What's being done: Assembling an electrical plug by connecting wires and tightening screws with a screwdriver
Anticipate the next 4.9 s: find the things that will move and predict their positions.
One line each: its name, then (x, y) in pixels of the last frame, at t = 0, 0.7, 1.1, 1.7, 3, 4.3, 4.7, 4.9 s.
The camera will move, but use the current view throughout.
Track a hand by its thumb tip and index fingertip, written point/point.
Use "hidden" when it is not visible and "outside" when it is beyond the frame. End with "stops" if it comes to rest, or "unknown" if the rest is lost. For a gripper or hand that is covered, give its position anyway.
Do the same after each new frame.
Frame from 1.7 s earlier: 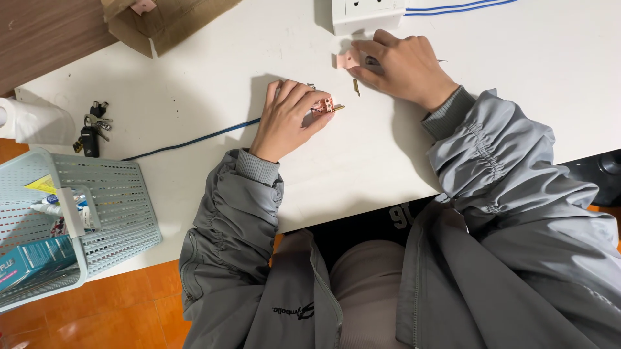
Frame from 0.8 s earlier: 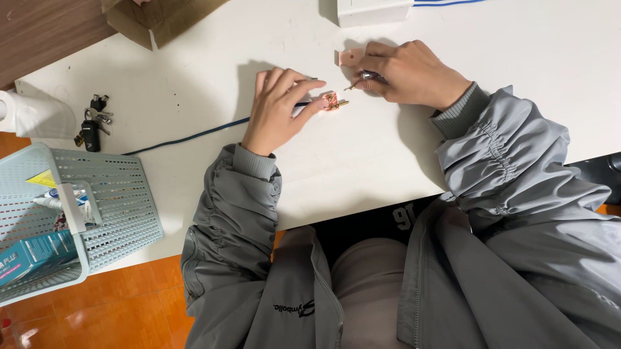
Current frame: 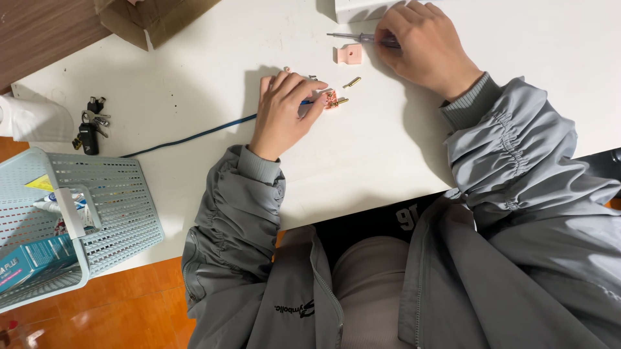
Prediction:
brass plug pin: (352, 82) (340, 88) (337, 92) (335, 92) (334, 93) (329, 90) stops
right hand: (383, 43)/(384, 35) (346, 86)/(349, 75) (343, 91)/(346, 81) (342, 93)/(345, 83) (342, 92)/(343, 88) (339, 92)/(336, 87) stops

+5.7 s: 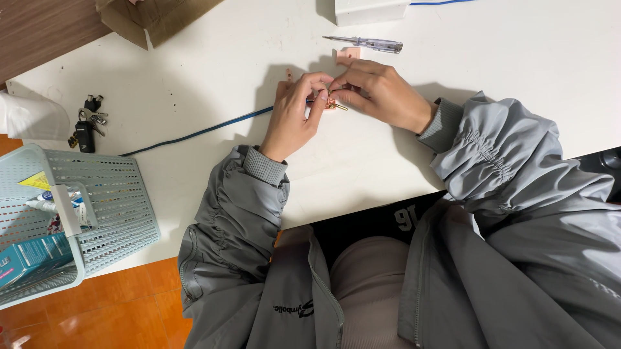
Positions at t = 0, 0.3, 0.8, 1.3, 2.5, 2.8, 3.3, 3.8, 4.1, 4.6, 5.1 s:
right hand: (336, 98)/(331, 90) (339, 92)/(337, 87) (333, 97)/(334, 79) (325, 93)/(330, 84) (326, 90)/(330, 83) (327, 93)/(329, 81) (327, 91)/(331, 84) (328, 92)/(331, 85) (328, 92)/(331, 84) (326, 97)/(330, 86) (323, 98)/(329, 89)

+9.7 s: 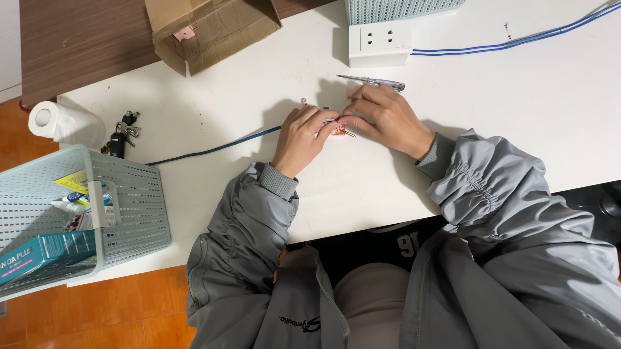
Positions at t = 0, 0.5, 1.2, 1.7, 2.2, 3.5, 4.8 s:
brass plug pin: (337, 119) (338, 119) (339, 116) (339, 119) (349, 121) (337, 114) (343, 116)
left hand: (337, 121)/(337, 116) (337, 121)/(337, 116) (337, 121)/(337, 115) (339, 122)/(339, 115) (325, 115)/(324, 104) (334, 118)/(331, 114) (331, 119)/(327, 119)

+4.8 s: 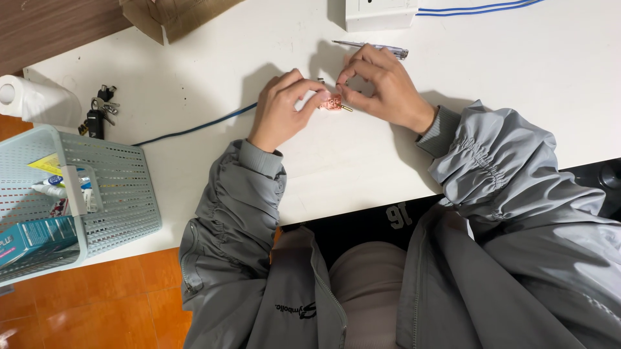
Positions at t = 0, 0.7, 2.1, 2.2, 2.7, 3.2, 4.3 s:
brass plug pin: (338, 87) (334, 81) (338, 91) (339, 92) (337, 93) (347, 81) (350, 77)
left hand: (324, 92)/(319, 91) (328, 92)/(331, 78) (338, 95)/(335, 90) (337, 95)/(335, 91) (340, 105)/(333, 89) (331, 106)/(324, 74) (331, 73)/(348, 75)
right hand: (339, 90)/(339, 81) (338, 87)/(334, 85) (347, 97)/(344, 90) (345, 97)/(343, 91) (346, 97)/(341, 93) (356, 88)/(357, 72) (355, 74)/(361, 69)

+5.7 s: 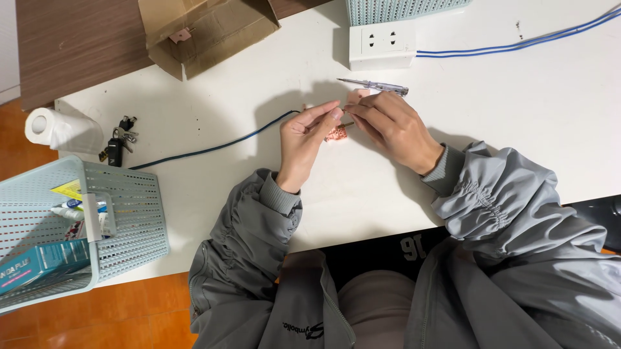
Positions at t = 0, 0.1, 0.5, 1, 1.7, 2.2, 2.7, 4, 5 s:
clear-handled tester screwdriver: (375, 85) (375, 85) (375, 85) (375, 85) (375, 85) (375, 85) (375, 85) (375, 85) (355, 108)
brass plug pin: (343, 109) (342, 109) (344, 119) (346, 129) (347, 133) (344, 132) (343, 136) (350, 136) (351, 138)
left hand: (337, 114)/(335, 101) (336, 115)/(335, 103) (346, 126)/(341, 111) (339, 128)/(345, 124) (343, 135)/(343, 130) (341, 139)/(337, 137) (339, 140)/(335, 138) (340, 136)/(337, 122) (344, 141)/(338, 134)
right hand: (351, 113)/(349, 111) (350, 114)/(347, 112) (354, 122)/(350, 119) (358, 122)/(351, 127) (352, 132)/(351, 132) (346, 141)/(349, 138) (347, 140)/(349, 140) (361, 122)/(358, 96) (360, 108)/(352, 78)

